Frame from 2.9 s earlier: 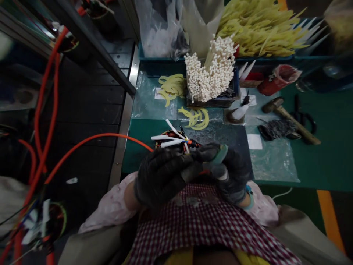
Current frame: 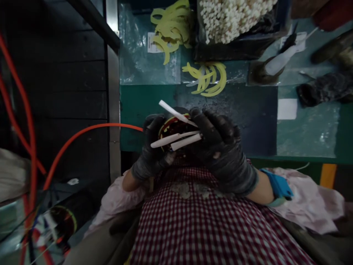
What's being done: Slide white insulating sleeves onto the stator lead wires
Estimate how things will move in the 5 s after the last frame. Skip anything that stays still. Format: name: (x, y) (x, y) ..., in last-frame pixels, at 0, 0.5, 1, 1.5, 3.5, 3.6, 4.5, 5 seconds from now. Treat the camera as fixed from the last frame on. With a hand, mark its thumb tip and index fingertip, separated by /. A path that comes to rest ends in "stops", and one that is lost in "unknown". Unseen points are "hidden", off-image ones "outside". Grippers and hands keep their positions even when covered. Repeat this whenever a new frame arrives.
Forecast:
stator with orange cable and white sleeves: (178, 134) (175, 137) (184, 129) (193, 128) (176, 120) (176, 118) (176, 121) (171, 120)
curved green circuit board: hidden (183, 153) (187, 146) (194, 145) (182, 131) (184, 129) hidden hidden
thin white tie: hidden hidden hidden hidden hidden outside (181, 116) (184, 136)
left hand: (178, 157)/(164, 119) (181, 160)/(168, 126) (199, 147)/(175, 110) (202, 147)/(189, 109) (185, 134)/(185, 126) (186, 135)/(186, 128) (186, 138)/(184, 131) (187, 136)/(188, 128)
right hand: (186, 140)/(185, 117) (187, 152)/(185, 121) (203, 139)/(197, 116) (206, 142)/(195, 134) outside/(281, 9) outside (189, 140)/(186, 132) (179, 124)/(177, 126)

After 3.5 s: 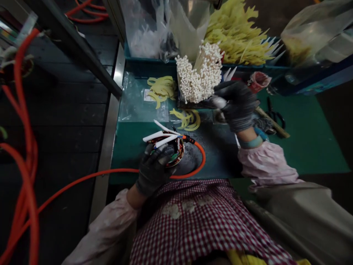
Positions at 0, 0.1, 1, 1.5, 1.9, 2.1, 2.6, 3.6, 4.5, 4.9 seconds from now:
stator with orange cable and white sleeves: (169, 149) (169, 148) (169, 150) (167, 149) (168, 148) (169, 147) (167, 147) (166, 150) (164, 143) (165, 142)
curved green circuit board: (173, 158) (174, 156) hidden hidden hidden hidden hidden hidden (172, 143) (173, 143)
thin white tie: hidden (220, 93) (171, 146) (177, 162) (178, 163) (178, 146) (178, 149) (175, 152) hidden hidden
left hand: (175, 161)/(176, 154) (176, 161)/(176, 155) (176, 164)/(174, 158) (177, 162)/(178, 155) (177, 162)/(177, 157) (177, 162)/(177, 157) (177, 162)/(175, 158) (175, 164)/(176, 158) (162, 158)/(164, 156) (167, 158)/(165, 156)
right hand: (216, 93)/(220, 95) (234, 92)/(230, 95) (179, 166)/(176, 159) (173, 153)/(170, 155) (175, 158)/(173, 158) (178, 162)/(177, 163) (178, 158)/(177, 159) (175, 136)/(164, 136) (189, 105)/(189, 100) (206, 114)/(213, 117)

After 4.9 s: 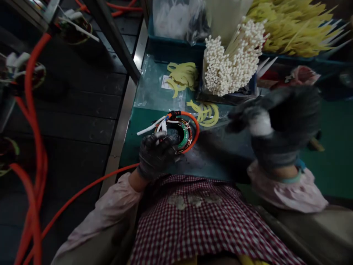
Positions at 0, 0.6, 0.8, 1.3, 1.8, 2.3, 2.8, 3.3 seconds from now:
curved green circuit board: (185, 136) (186, 136) (185, 135) (185, 131) (186, 128) (187, 134) (183, 138) (182, 136)
thin white tie: (215, 127) (190, 162) (177, 134) (179, 152) (181, 155) (181, 148) hidden hidden
right hand: (238, 108)/(243, 113) (207, 187)/(197, 186) (185, 163)/(181, 158) (178, 134)/(173, 137) (180, 150)/(177, 150) (182, 158)/(177, 159) (253, 116)/(256, 115) unknown

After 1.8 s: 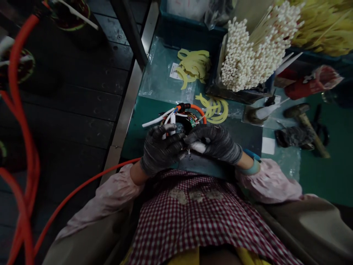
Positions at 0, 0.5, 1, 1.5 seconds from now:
curved green circuit board: (192, 123) (194, 130) (189, 133) (188, 131)
thin white tie: (189, 151) (188, 144) hidden hidden
right hand: (188, 146)/(184, 145) (189, 154)/(183, 154) (268, 116)/(270, 116) unknown

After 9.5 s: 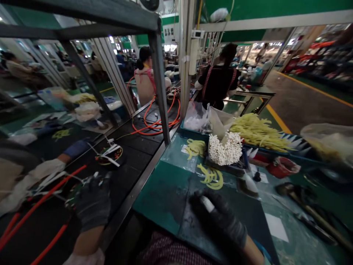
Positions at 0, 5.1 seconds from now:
left hand: (106, 185)/(108, 176) (172, 184)/(170, 174)
right hand: (202, 199)/(196, 196) (235, 216)/(225, 199)

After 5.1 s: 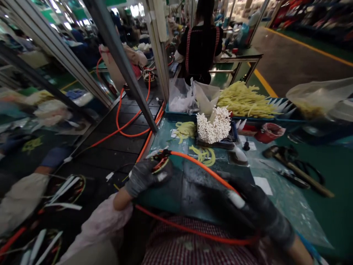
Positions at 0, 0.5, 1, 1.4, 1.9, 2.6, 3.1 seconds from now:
stator with orange cable and white sleeves: (159, 168) (177, 174) (178, 174) (178, 174) (176, 175) (178, 171) (181, 172)
orange cable: (152, 132) (150, 135) (127, 146) (117, 159) stops
left hand: (166, 172)/(163, 162) (146, 157)/(142, 150) (100, 173)/(101, 166) (76, 222)/(73, 212) (160, 183)/(165, 181) (184, 167)/(181, 153) (193, 170)/(198, 158)
right hand: (227, 190)/(217, 176) (239, 198)/(228, 186) (233, 194)/(224, 186) (236, 193)/(226, 185) (176, 187)/(172, 181) (196, 166)/(197, 161) (200, 168)/(198, 161)

